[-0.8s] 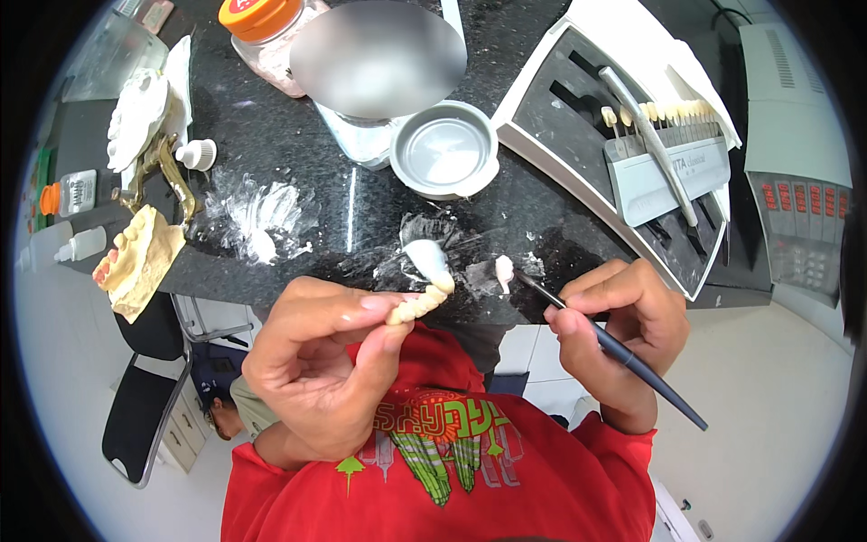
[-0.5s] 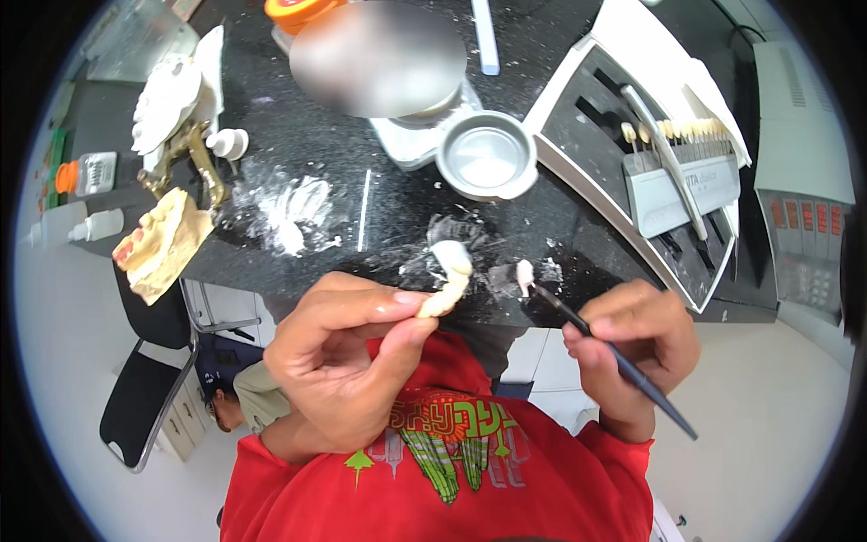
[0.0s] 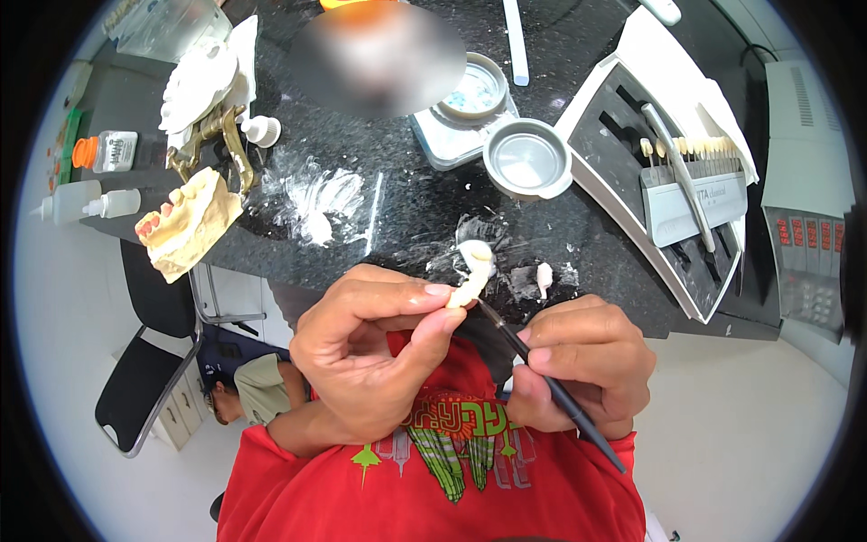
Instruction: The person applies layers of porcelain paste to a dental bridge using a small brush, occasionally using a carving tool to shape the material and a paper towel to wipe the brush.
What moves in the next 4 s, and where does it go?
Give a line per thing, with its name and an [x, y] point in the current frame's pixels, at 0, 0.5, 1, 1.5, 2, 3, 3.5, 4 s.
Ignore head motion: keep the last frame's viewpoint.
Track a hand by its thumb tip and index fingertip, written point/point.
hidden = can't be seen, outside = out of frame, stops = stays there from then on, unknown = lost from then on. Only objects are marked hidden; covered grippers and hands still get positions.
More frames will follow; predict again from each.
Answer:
small dark-handled brush: [549, 383] [550, 385] [551, 384] [636, 356] [617, 366] [545, 383] [568, 383] [630, 357]
right hand: [502, 359]/[534, 348] [506, 363]/[535, 351] [503, 359]/[531, 346] [589, 319]/[607, 309] [572, 354]/[605, 333] [499, 360]/[523, 350] [518, 370]/[554, 350] [586, 321]/[603, 312]

